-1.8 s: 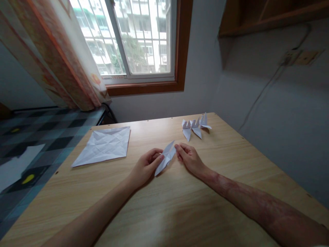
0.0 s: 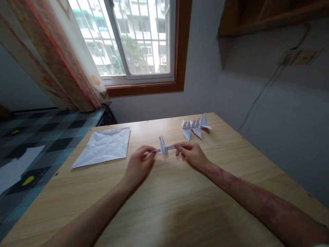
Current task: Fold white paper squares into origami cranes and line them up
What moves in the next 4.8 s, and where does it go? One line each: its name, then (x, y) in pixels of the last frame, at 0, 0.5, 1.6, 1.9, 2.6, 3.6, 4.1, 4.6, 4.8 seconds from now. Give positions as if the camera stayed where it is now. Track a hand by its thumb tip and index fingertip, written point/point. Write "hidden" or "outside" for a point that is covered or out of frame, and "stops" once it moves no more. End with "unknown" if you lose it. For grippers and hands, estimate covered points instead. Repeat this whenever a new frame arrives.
white origami crane: (164, 148) (173, 129) (178, 130) stops
creased white paper square: (105, 145) (105, 145) (105, 145) (105, 145) (105, 145) (145, 148) (154, 155) (153, 157) (156, 157)
left hand: (156, 153)/(157, 153) (153, 151)/(154, 149) (157, 154)/(158, 157) (157, 154)/(157, 156) (149, 165)/(154, 152) (138, 166)/(148, 154) (143, 176)/(154, 162) (141, 168)/(141, 169) (139, 160)/(136, 163)
right hand: (174, 147)/(172, 147) (179, 146)/(176, 132) (177, 151)/(179, 136) (178, 150)/(180, 136) (171, 165)/(164, 153) (172, 166)/(166, 144) (173, 176)/(162, 161) (173, 157)/(175, 163) (174, 154)/(172, 153)

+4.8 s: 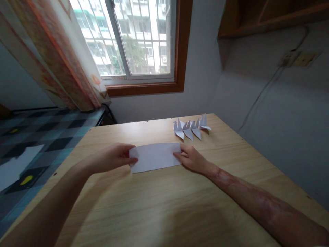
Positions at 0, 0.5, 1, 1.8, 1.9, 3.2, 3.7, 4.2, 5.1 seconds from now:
creased white paper square: (155, 157) (157, 159) (159, 157) (165, 161) (165, 161) (159, 160) (161, 159) (159, 154) (154, 148)
left hand: (138, 160)/(135, 163) (145, 170)/(152, 156) (147, 164)/(151, 160) (160, 163)/(164, 161) (160, 163)/(164, 160) (159, 163)/(162, 155) (163, 164)/(161, 156) (159, 161)/(162, 161) (159, 164)/(160, 163)
right hand: (174, 154)/(171, 154) (173, 162)/(165, 150) (172, 169)/(164, 158) (175, 155)/(176, 156) (174, 157)/(168, 155) (182, 188)/(171, 161) (189, 184)/(179, 166) (170, 160)/(170, 155) (169, 177)/(157, 163)

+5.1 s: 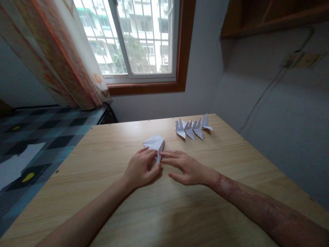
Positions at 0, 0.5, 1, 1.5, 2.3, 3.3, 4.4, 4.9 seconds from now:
creased white paper square: (156, 147) (159, 152) (167, 151) (169, 156) (163, 157) (163, 157) (160, 156) (162, 159)
left hand: (161, 163)/(161, 163) (148, 154)/(146, 164) (150, 149)/(146, 156) (160, 163)/(168, 161) (158, 159)/(164, 154) (161, 162)/(163, 153) (153, 157)/(155, 153) (150, 155)/(157, 151)
right hand: (170, 177)/(158, 163) (173, 158)/(176, 135) (180, 147)/(185, 136) (175, 153)/(180, 140) (169, 172)/(160, 158) (181, 191)/(173, 160) (166, 158)/(167, 149) (174, 157)/(163, 152)

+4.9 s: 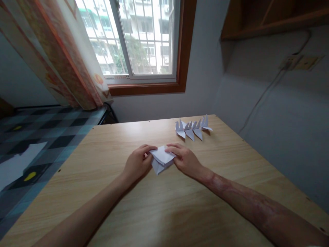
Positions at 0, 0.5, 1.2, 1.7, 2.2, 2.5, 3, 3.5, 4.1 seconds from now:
left hand: (151, 155)/(158, 151) (151, 157)/(160, 157) (158, 159)/(159, 158) (161, 164)/(162, 157) (156, 162)/(162, 162) (160, 163)/(168, 157) (159, 162)/(167, 153) (159, 162)/(166, 151) (159, 162)/(164, 151)
right hand: (174, 157)/(164, 152) (165, 167)/(163, 159) (169, 164)/(170, 159) (168, 164)/(169, 163) (170, 158)/(175, 154) (171, 158)/(171, 153) (166, 167)/(162, 164) (169, 169)/(164, 172) (167, 166)/(165, 163)

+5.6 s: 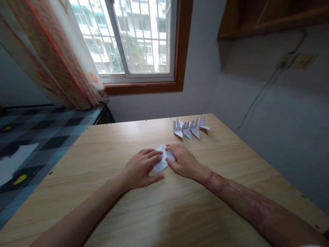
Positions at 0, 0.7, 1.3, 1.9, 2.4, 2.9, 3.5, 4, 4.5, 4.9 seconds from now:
creased white paper square: (162, 158) (161, 155) (161, 153) (165, 164) (166, 164) (163, 162) (161, 161) (160, 161) (161, 161) (159, 163)
left hand: (163, 177)/(165, 162) (154, 164)/(160, 161) (158, 155)/(158, 154) (161, 166)/(153, 167) (161, 168)/(168, 164) (164, 167)/(161, 163) (162, 165)/(160, 159) (155, 156)/(158, 157) (159, 160)/(158, 155) (155, 156)/(158, 154)
right hand: (167, 159)/(164, 151) (172, 160)/(162, 151) (168, 151)/(168, 152) (168, 154)/(168, 155) (168, 156)/(168, 145) (169, 159)/(167, 149) (167, 158)/(171, 154) (166, 160)/(166, 151) (167, 159)/(169, 154) (165, 167)/(158, 157)

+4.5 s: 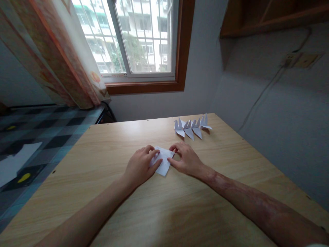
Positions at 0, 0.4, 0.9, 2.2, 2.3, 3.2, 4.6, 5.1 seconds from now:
left hand: (161, 159)/(160, 154) (157, 155)/(160, 154) (155, 156)/(159, 148) (159, 157)/(161, 159) (158, 157)/(162, 155) (160, 160)/(163, 147) (155, 158)/(158, 156) (159, 159)/(161, 156)
right hand: (169, 159)/(171, 153) (167, 166)/(160, 156) (167, 169)/(158, 168) (167, 166)/(162, 166) (167, 166)/(161, 166) (167, 167)/(162, 169) (170, 160)/(167, 145) (173, 153)/(173, 149)

